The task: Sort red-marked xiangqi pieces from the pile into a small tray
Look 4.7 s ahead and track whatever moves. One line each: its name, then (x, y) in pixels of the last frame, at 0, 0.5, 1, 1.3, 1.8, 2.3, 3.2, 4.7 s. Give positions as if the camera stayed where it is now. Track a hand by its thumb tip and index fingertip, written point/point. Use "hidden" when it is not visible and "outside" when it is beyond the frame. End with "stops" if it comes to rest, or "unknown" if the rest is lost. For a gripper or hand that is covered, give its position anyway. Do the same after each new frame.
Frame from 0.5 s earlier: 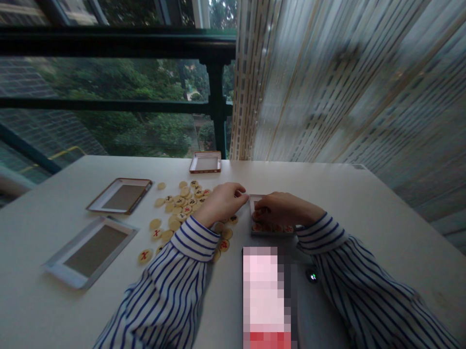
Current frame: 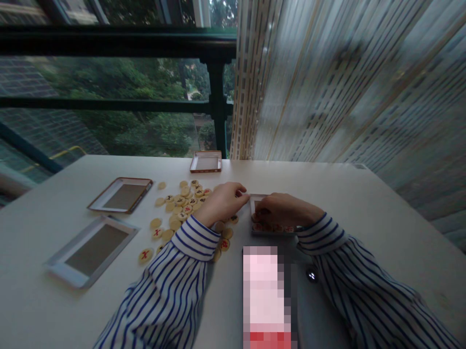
left hand: (250, 195)/(247, 194) (250, 195)/(247, 195) (248, 191)/(245, 190) (238, 180)/(237, 177) (210, 175)/(210, 173) (196, 209)/(197, 205) (206, 238)/(210, 226) (206, 229)/(207, 219)
right hand: (259, 216)/(261, 219) (259, 216)/(261, 220) (263, 209)/(266, 212) (263, 199)/(264, 203) (258, 195)/(256, 199) (251, 202)/(248, 203) (234, 237)/(225, 232) (235, 237)/(225, 231)

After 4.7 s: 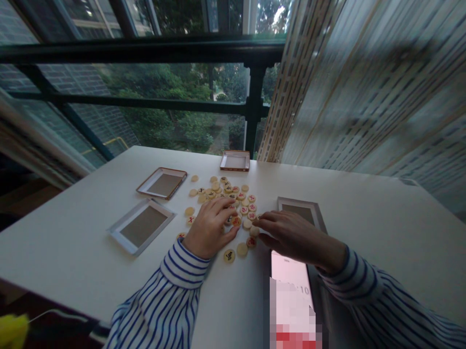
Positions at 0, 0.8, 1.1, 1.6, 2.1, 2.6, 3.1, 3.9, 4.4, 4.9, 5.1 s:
yellowish round xiangqi piece with red character: (237, 222) (257, 213) (281, 204) (303, 190) (299, 184) (296, 184) (297, 184) (295, 186) (294, 192) (293, 195) (293, 197)
left hand: (236, 224)/(238, 215) (257, 217)/(258, 205) (280, 209)/(281, 196) (302, 195)/(303, 186) (301, 197)/(297, 178) (300, 189)/(293, 176) (297, 186)/(290, 176) (294, 185)/(288, 182) (294, 190)/(294, 190) (292, 192)/(291, 192) (292, 194)/(290, 193)
right hand: (264, 236)/(253, 229) (289, 203)/(282, 201) (298, 195)/(292, 198) (308, 187)/(308, 184) (304, 183)/(308, 180) (302, 186)/(301, 181) (301, 187)/(294, 176) (296, 193)/(291, 183) (295, 197)/(290, 191) (295, 200)/(289, 193) (295, 202)/(291, 195)

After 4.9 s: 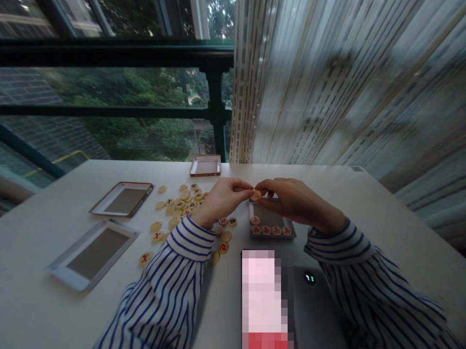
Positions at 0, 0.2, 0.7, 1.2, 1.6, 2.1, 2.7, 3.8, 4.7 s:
yellowish round xiangqi piece with red character: (256, 195) (256, 197) (259, 202) (265, 213) (265, 219) stops
left hand: (255, 192)/(256, 192) (256, 194)/(255, 193) (256, 198)/(254, 197) (249, 202)/(250, 201) (249, 205)/(250, 203) (249, 207)/(250, 205) (249, 207)/(250, 205) (252, 216)/(256, 215) (251, 217)/(255, 220)
right hand: (258, 199)/(254, 193) (259, 201)/(256, 195) (260, 205)/(262, 201) (268, 217)/(268, 214) (265, 221)/(270, 219) (269, 219)/(271, 222) (271, 220)/(269, 224) stops

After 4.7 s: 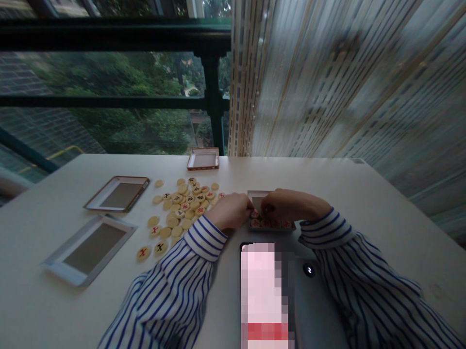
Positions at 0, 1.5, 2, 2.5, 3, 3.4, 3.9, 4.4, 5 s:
left hand: (250, 211)/(254, 213) (243, 185)/(244, 188) (222, 164)/(222, 167) (200, 165)/(202, 166) (142, 182)/(148, 179) (141, 187)/(149, 187) (161, 197)/(167, 197) (166, 202)/(172, 200) (166, 202)/(173, 201)
right hand: (271, 213)/(270, 219) (266, 188)/(267, 190) (262, 183)/(260, 184) (254, 191)/(253, 192) (246, 199)/(246, 203) (242, 205)/(243, 209) (238, 212)/(238, 216) (203, 209)/(208, 206) (192, 207)/(201, 200)

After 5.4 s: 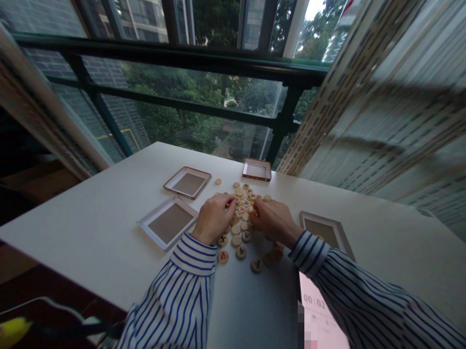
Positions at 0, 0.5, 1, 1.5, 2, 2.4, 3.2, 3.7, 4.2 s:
round xiangqi piece with black character: hidden (252, 210) (253, 204) (255, 204) (254, 212) (254, 217) (256, 234) (256, 236) hidden
left hand: (236, 202)/(238, 201) (236, 202)/(238, 203) (235, 202)/(238, 202) (245, 207)/(246, 201) (256, 218)/(257, 207) (256, 223)/(260, 210) (237, 200)/(237, 195) (234, 200)/(235, 197) (232, 203)/(233, 200)
right hand: (253, 212)/(256, 207) (252, 213)/(254, 210) (252, 206)/(254, 205) (257, 206)/(253, 205) (257, 210)/(250, 212) (257, 216)/(254, 216) (260, 241)/(251, 238) (259, 242)/(255, 238) (258, 241)/(258, 241)

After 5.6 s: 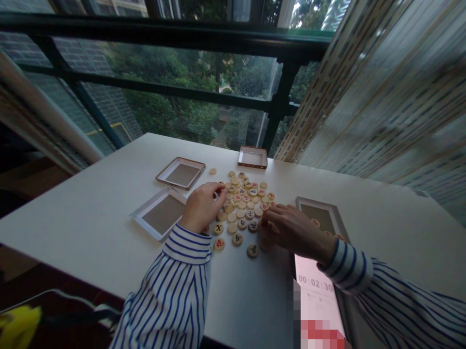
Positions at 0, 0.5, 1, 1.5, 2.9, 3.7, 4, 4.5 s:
round xiangqi piece with black character: (229, 208) (229, 208) (229, 208) (229, 207) (234, 199) (234, 200) (234, 201) (229, 195)
left hand: (226, 192)/(227, 189) (224, 195)/(225, 195) (228, 205)/(226, 203) (231, 208)/(228, 208) (233, 201)/(232, 200) (238, 205)/(235, 197) (236, 206)/(234, 198) (219, 196)/(222, 186)
right hand: (267, 229)/(265, 228) (264, 232)/(265, 233) (264, 229)/(266, 230) (255, 224)/(255, 223) (239, 206)/(236, 202) (242, 210)/(237, 201) (239, 208)/(233, 199) (233, 205)/(228, 197)

